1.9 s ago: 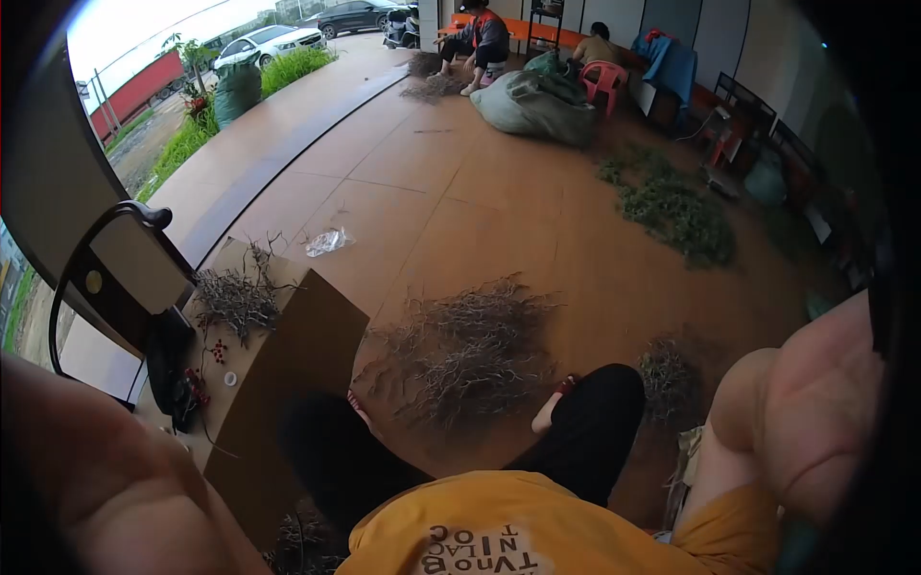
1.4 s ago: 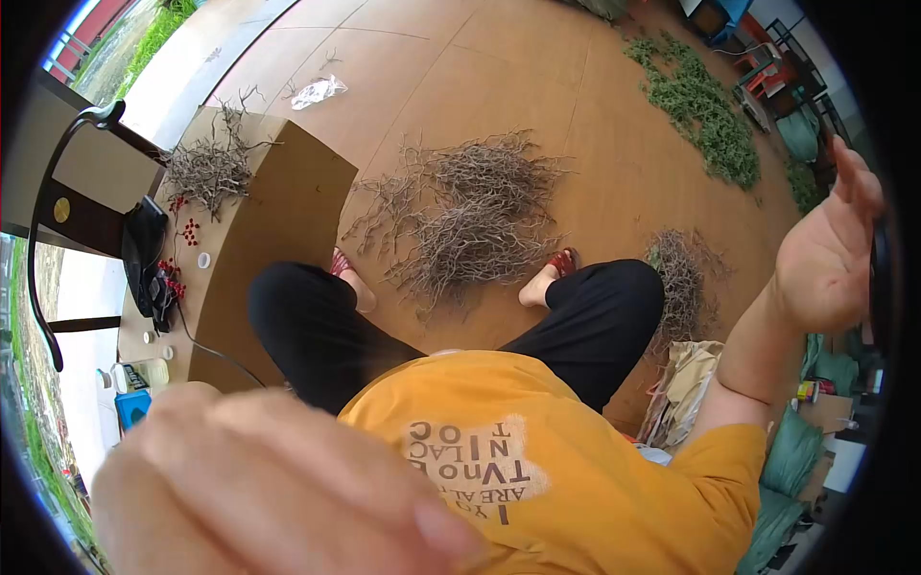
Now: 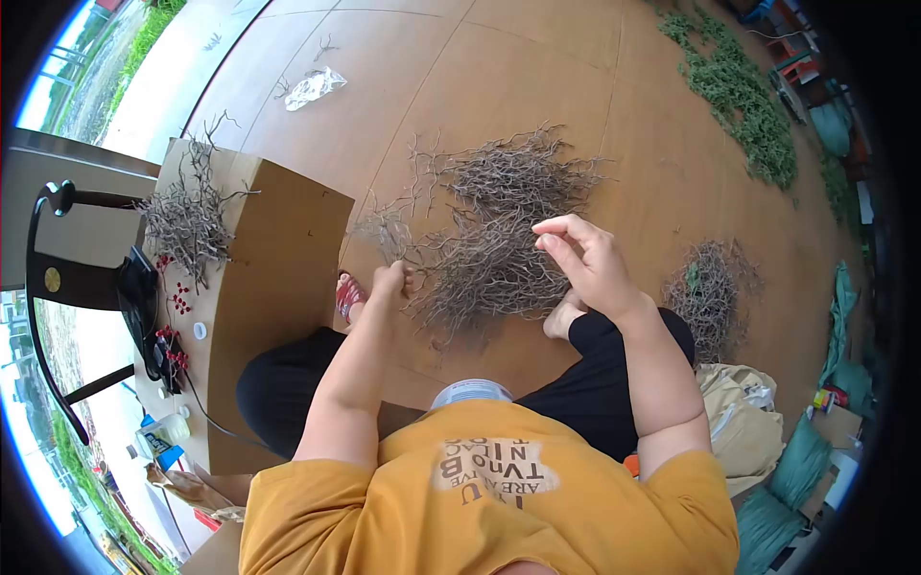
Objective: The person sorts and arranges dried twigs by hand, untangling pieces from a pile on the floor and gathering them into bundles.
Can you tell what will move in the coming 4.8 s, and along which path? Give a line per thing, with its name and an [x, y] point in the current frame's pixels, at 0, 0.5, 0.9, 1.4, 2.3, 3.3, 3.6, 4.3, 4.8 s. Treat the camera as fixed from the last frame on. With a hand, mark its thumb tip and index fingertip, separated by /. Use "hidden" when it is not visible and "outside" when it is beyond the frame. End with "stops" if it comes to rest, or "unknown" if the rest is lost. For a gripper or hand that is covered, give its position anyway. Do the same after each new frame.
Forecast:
large bundle of dried twigs: [389, 237] [422, 281] [464, 222] [461, 224] [458, 233] [514, 227] [497, 233] [500, 240] [522, 242]
left hand: [404, 266]/[406, 271] [422, 381]/[424, 366] [509, 332]/[501, 301] [487, 319]/[481, 301] [474, 282]/[473, 291] [533, 314]/[527, 312] [514, 345]/[512, 333] [515, 329]/[504, 326] [515, 336]/[506, 325]
right hand: [549, 240]/[542, 230] [490, 327]/[474, 321] [494, 295]/[491, 276] [553, 245]/[541, 238] [587, 228]/[580, 253] [585, 227]/[568, 246] [716, 193]/[699, 198] [565, 235]/[558, 242] [567, 252]/[547, 248]

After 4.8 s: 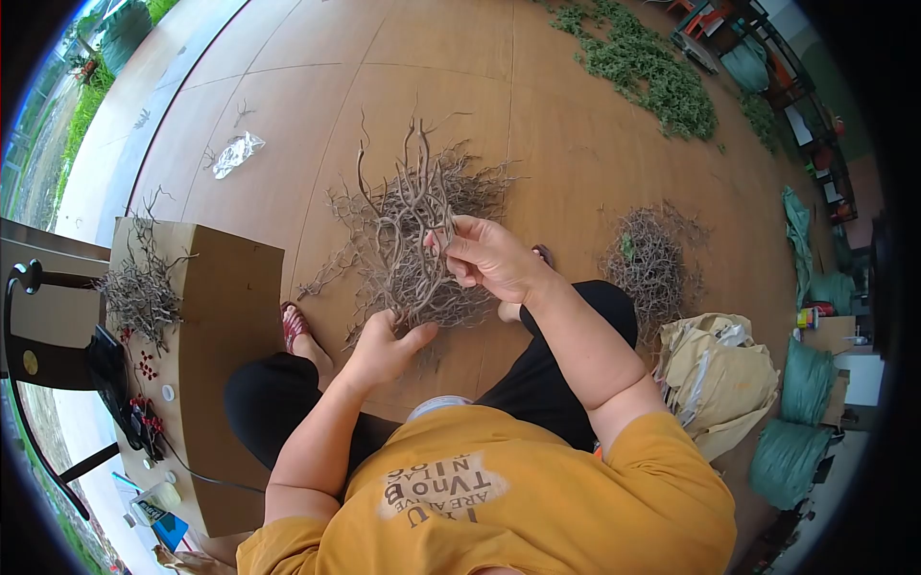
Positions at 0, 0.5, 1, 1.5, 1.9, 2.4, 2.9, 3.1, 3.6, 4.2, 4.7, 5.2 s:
large bundle of dried twigs: [410, 244] [416, 258] [375, 272] [385, 248] [404, 283] [286, 277] [239, 238] [227, 248] [220, 282] [320, 268] [432, 278] [329, 256]
branched dried twig: hidden hidden hidden hidden hidden hidden hidden hidden [436, 293] [403, 288] [444, 317] [410, 287]
left hand: [430, 331]/[424, 325] [425, 346]/[410, 354] [389, 351]/[375, 372] [385, 323]/[367, 329] [374, 344]/[353, 351] [318, 331]/[309, 343] [284, 282]/[285, 268] [270, 292]/[273, 285] [274, 314]/[275, 329] [378, 304]/[380, 300] [370, 314]/[380, 273] [351, 310]/[348, 326]
right hand: [444, 239]/[428, 242] [446, 229]/[443, 247] [625, 157]/[619, 167] [400, 255]/[392, 268] [575, 197]/[565, 205] [701, 261]/[722, 256] [426, 267]/[412, 258] [415, 279]/[412, 276] [433, 270]/[440, 268] [413, 296]/[416, 303] [437, 279]/[438, 281] [437, 273]/[445, 267]

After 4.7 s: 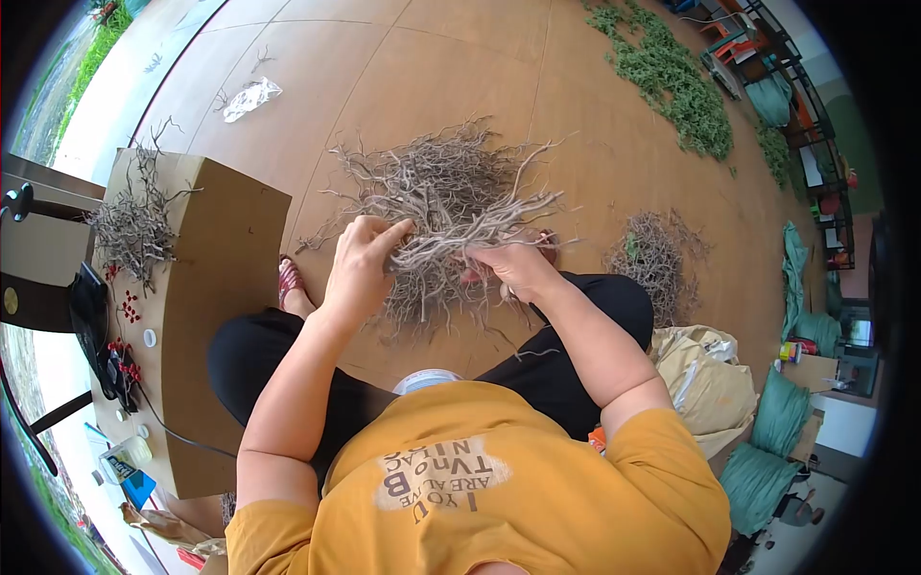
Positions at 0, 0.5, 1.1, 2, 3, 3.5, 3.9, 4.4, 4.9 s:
large bundle of dried twigs: [460, 237] [355, 199] [336, 191] [414, 193] [280, 183] [268, 196] [243, 187] [248, 189] [333, 176]
branched dried twig: [468, 280] [428, 247] [441, 237] [448, 220] [487, 169] [493, 197] [509, 204] [468, 175] [493, 166]
left hand: [388, 268]/[407, 225] [371, 260]/[363, 277] [369, 264]/[376, 275] [430, 260]/[427, 276] [317, 252]/[322, 243] [318, 253]/[323, 250] [287, 249]/[283, 242] [300, 236]/[305, 230] [365, 247]/[365, 258]
right hand: [466, 240]/[465, 242] [459, 236]/[467, 232] [514, 178]/[499, 179] [422, 225]/[435, 213] [534, 163]/[526, 162] [520, 203]/[533, 192] [512, 213]/[516, 214] [478, 241]/[483, 226] [491, 215]/[502, 190]

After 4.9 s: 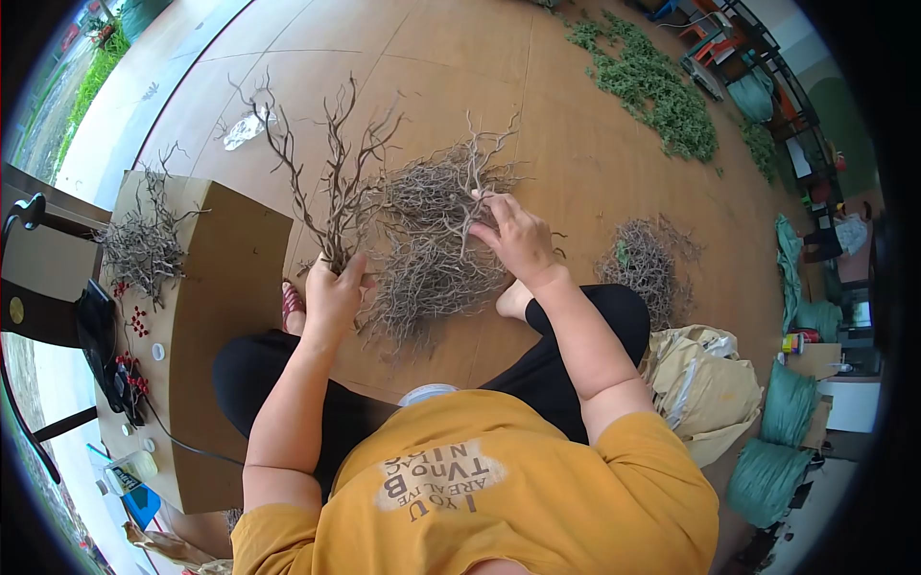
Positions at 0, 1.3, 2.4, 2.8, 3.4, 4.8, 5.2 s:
large bundle of dried twigs: [334, 194] [364, 213] [320, 199] [337, 207] [396, 230] [353, 186] [359, 185]
branched dried twig: [476, 180] [484, 242] hidden hidden hidden hidden hidden
left hand: [364, 258]/[365, 268] [391, 272]/[396, 269] [362, 250]/[366, 251] [376, 274]/[374, 260] [422, 304]/[425, 283] [400, 256]/[398, 252] [408, 274]/[409, 252]
right hand: [477, 224]/[485, 200] [443, 290]/[425, 292] [420, 270]/[415, 265] [438, 291]/[436, 288] [449, 278]/[449, 275] [422, 277]/[405, 307] [408, 271]/[418, 280]

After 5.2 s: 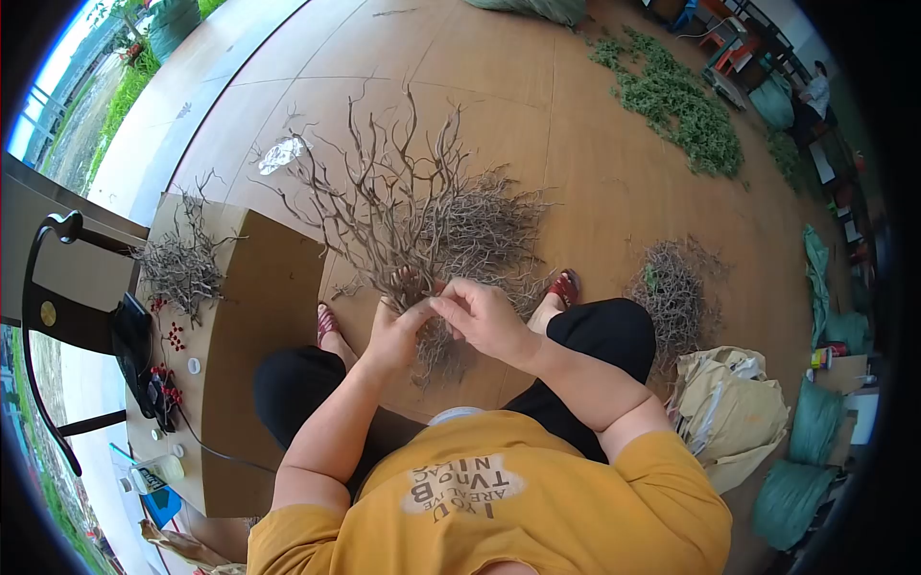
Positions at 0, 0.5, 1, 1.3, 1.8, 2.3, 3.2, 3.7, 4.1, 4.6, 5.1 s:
large bundle of dried twigs: [389, 223] [368, 221] [414, 239] [408, 237] [403, 251] [435, 252] [457, 261] [445, 283] [383, 238] [404, 238] [420, 248]
left hand: [435, 307]/[436, 286] [403, 282]/[407, 277] [445, 304]/[445, 299] [434, 298]/[437, 304] [396, 303]/[416, 313] [436, 310]/[444, 318] [438, 324]/[449, 329] [430, 341]/[431, 341] [415, 309]/[412, 313] [414, 292]/[425, 298] [421, 296]/[430, 303]
right hand: [435, 304]/[445, 312] [443, 310]/[450, 302] [476, 240]/[471, 249] [496, 235]/[489, 253] [481, 238]/[479, 243] [489, 226]/[487, 249] [491, 246]/[478, 240] [594, 207]/[590, 213] [574, 228]/[570, 244] [516, 259]/[493, 266] [480, 253]/[463, 266]

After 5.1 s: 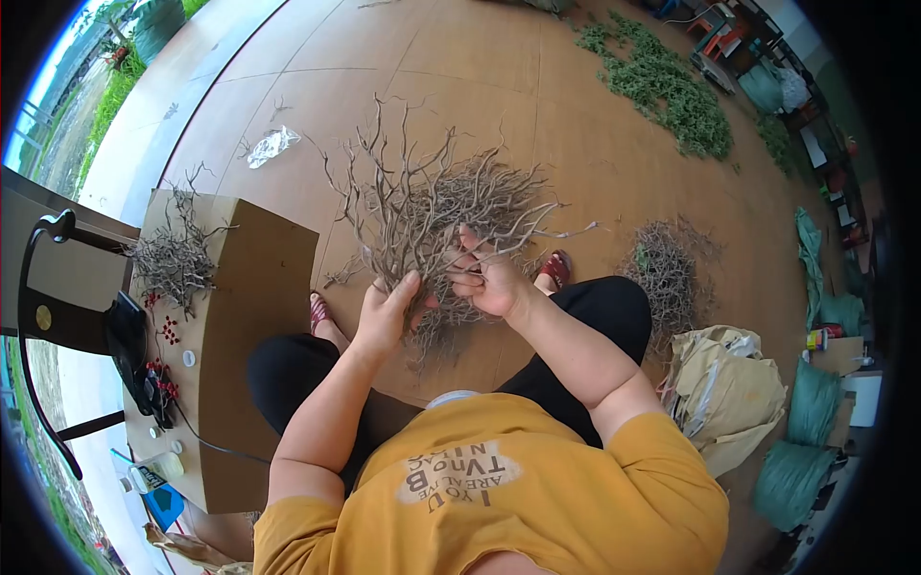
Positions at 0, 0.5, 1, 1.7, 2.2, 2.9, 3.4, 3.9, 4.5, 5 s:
large bundle of dried twigs: [409, 227] [394, 214] [83, 207] [173, 249] stops
small bunch of wavy dried twigs: hidden hidden hidden hidden hidden [517, 170] [484, 195] [438, 180] [325, 204] [257, 210]
left hand: [411, 272]/[421, 279] [405, 277]/[405, 271] [119, 239]/[105, 258] [157, 258]/[134, 259] [431, 274]/[425, 251] [413, 301]/[403, 294] [417, 285]/[435, 279] [432, 258]/[438, 279] [340, 240]/[349, 264] [302, 236]/[303, 263]
right hand: [468, 227]/[452, 241] [462, 241]/[458, 246] [466, 239]/[456, 238] [687, 272]/[708, 264] [528, 234]/[538, 212] [521, 178]/[525, 176] [451, 220]/[426, 214] [490, 183]/[452, 183] [534, 192]/[538, 206] [440, 294]/[454, 299]

